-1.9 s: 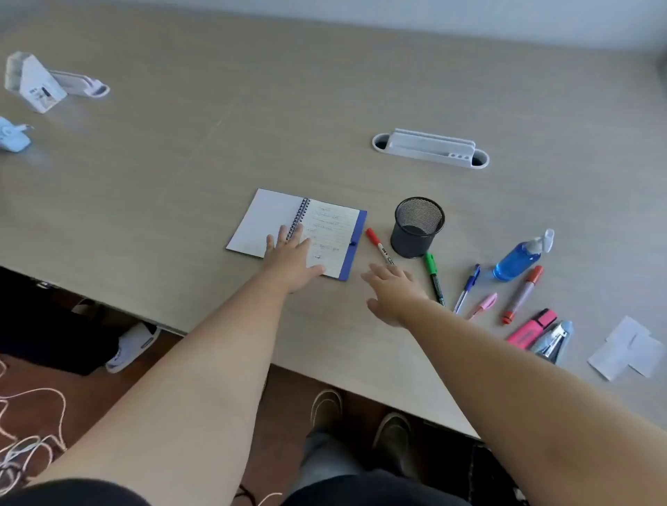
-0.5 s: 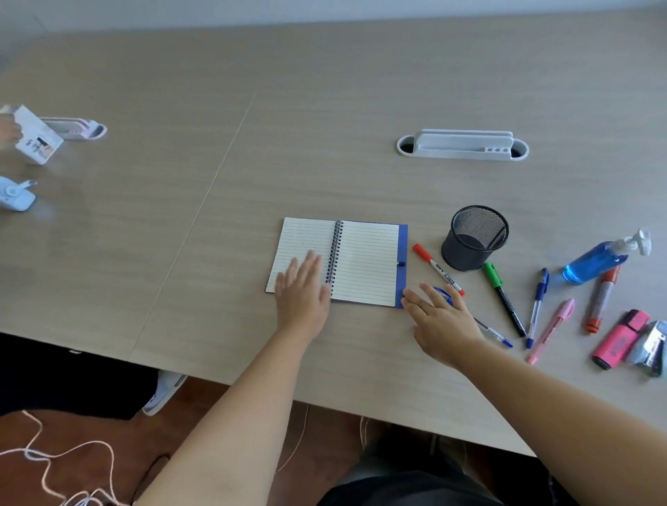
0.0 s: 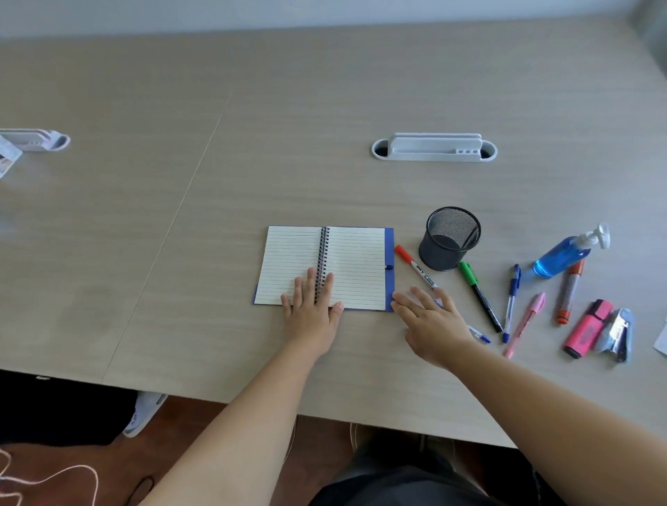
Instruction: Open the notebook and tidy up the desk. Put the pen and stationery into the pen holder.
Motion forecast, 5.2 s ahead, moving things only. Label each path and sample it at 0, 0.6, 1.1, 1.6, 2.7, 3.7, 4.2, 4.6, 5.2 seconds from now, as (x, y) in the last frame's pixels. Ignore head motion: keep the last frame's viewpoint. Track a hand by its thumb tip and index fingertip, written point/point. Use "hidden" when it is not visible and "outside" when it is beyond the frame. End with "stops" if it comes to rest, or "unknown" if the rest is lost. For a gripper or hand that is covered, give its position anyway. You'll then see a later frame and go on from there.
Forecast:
thin red-capped white marker: (417, 268) (417, 268) (417, 268) (427, 269) (457, 222) (457, 216) stops
blue ballpoint pen: (465, 327) (465, 327) (447, 304) (493, 301) (483, 220) stops
blue ballpoint pen: (511, 303) (511, 303) (511, 303) (511, 303) (512, 303) (511, 200) (485, 225) stops
green-capped black marker: (480, 296) (480, 296) (480, 296) (480, 296) (480, 296) (442, 281) (457, 219) (450, 216) (450, 216)
pink pen: (524, 324) (524, 324) (524, 324) (524, 324) (524, 324) (524, 324) (524, 324) (524, 324) (513, 292)
thick orange-red marker: (569, 292) (569, 292) (569, 292) (569, 292) (569, 292) (569, 292) (569, 292) (567, 289) (602, 279)
left hand: (338, 300)/(326, 272) (347, 305)/(336, 275) (404, 273)/(402, 274) (431, 269)/(419, 274) (469, 226)/(463, 200) (444, 281)/(432, 245) (459, 219)/(452, 189) (536, 307)/(534, 289) (503, 305)/(509, 290)
right hand: (407, 324)/(392, 296) (418, 329)/(403, 299) (457, 317)/(446, 299) (501, 323)/(490, 305) (529, 269)/(527, 258) (505, 211)/(509, 206) (529, 258)/(524, 243) (584, 302)/(576, 293) (590, 285)/(585, 279)

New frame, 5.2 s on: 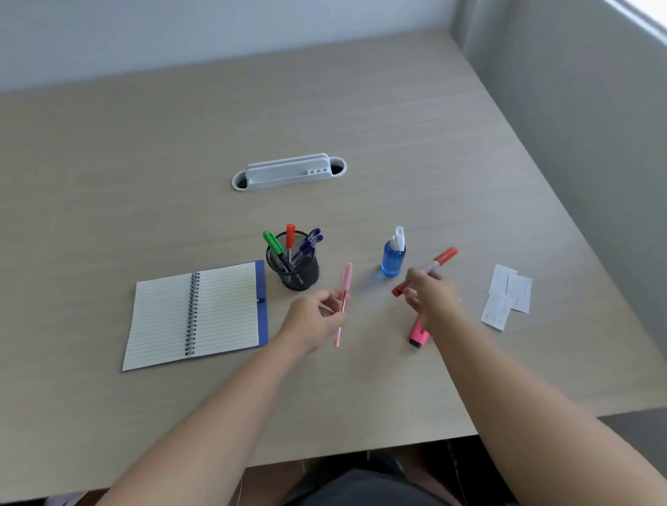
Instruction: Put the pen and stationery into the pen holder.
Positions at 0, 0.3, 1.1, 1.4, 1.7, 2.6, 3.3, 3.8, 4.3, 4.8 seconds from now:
pink pen: (343, 304) (260, 246) hidden hidden hidden hidden hidden hidden hidden hidden
thick orange-red marker: (425, 271) (384, 257) (275, 255) stops
pink highlighter: (420, 332) (420, 332) (420, 332) (434, 301) (401, 308) (294, 264) stops
light blue stapler: (449, 312) (449, 312) (449, 312) (449, 312) (449, 312) (449, 312) (450, 311) (368, 304) (312, 261) (314, 271)
left hand: (341, 317)/(347, 301) (272, 250)/(271, 243) (288, 273)/(253, 239) (303, 268)/(260, 226) (303, 268)/(258, 225) (302, 272)/(264, 225) (309, 273)/(258, 235) (301, 272)/(254, 231) (296, 274)/(258, 229) (298, 272)/(263, 231)
right hand: (410, 281)/(409, 275) (361, 268)/(362, 260) (402, 306)/(400, 293) (418, 327)/(428, 295) (394, 325)/(427, 290) (315, 255)/(327, 228) (430, 314)/(459, 301) (364, 311)/(361, 283) (310, 264)/(303, 245) (320, 274)/(304, 255)

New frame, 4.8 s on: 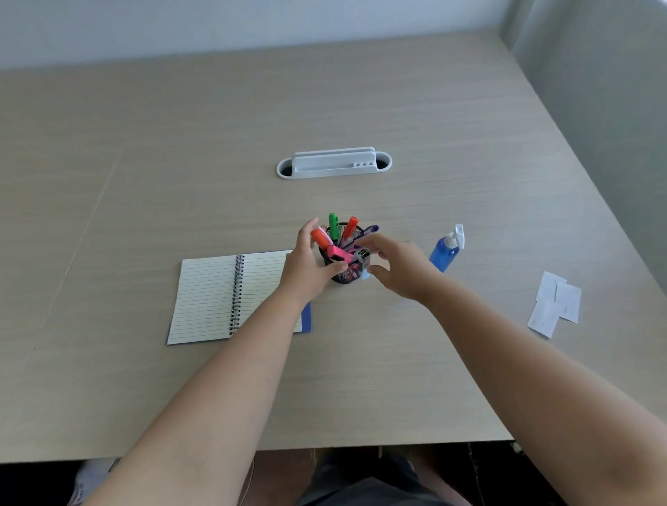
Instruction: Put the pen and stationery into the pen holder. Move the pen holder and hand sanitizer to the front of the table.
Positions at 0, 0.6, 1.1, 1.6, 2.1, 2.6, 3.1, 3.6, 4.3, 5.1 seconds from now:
black mesh pen holder: (344, 258) (344, 257) (343, 251) (323, 203) (304, 184) (308, 177) stops
light blue stapler: (363, 263) (328, 168) stops
blue hand sanitizer pump bottle: (446, 251) (446, 251) (446, 251) (446, 251) (446, 251) (446, 251) (446, 251) (444, 252) (371, 162) (353, 166)
left hand: (349, 262)/(316, 219) (344, 269)/(324, 241) (355, 269)/(335, 226) (333, 220)/(311, 190) (319, 189)/(289, 164) (324, 182)/(294, 161) (323, 205)/(295, 179) (352, 246)/(336, 223) stops
right hand: (373, 265)/(358, 246) (371, 250)/(364, 240) (387, 269)/(366, 248) (376, 266)/(374, 246) (366, 258)/(371, 235) (365, 260)/(371, 237) (374, 268)/(370, 243) (420, 258)/(456, 241) (358, 167)/(372, 156) (341, 175)/(355, 163)

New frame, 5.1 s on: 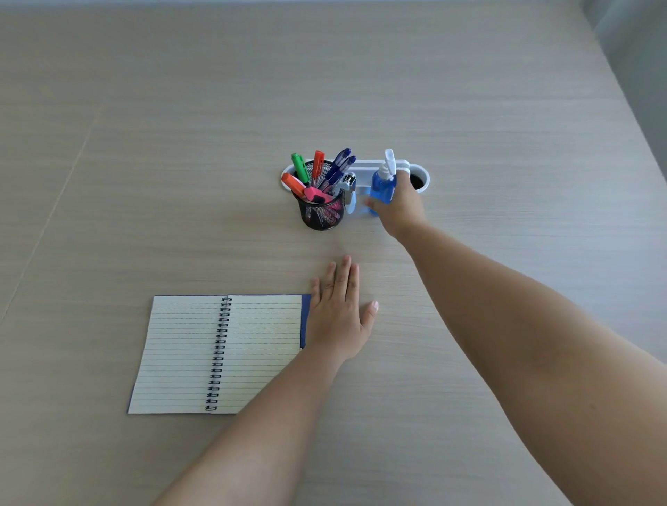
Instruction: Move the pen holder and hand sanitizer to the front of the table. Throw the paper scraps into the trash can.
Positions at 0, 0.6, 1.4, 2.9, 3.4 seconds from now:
white paper scraps: (635, 408) (635, 408) (639, 412) outside outside
left hand: (373, 301)/(351, 264) (404, 310)/(398, 274) (630, 400)/(636, 355) outside outside
right hand: (366, 199)/(384, 182) (483, 281)/(490, 259) outside outside outside

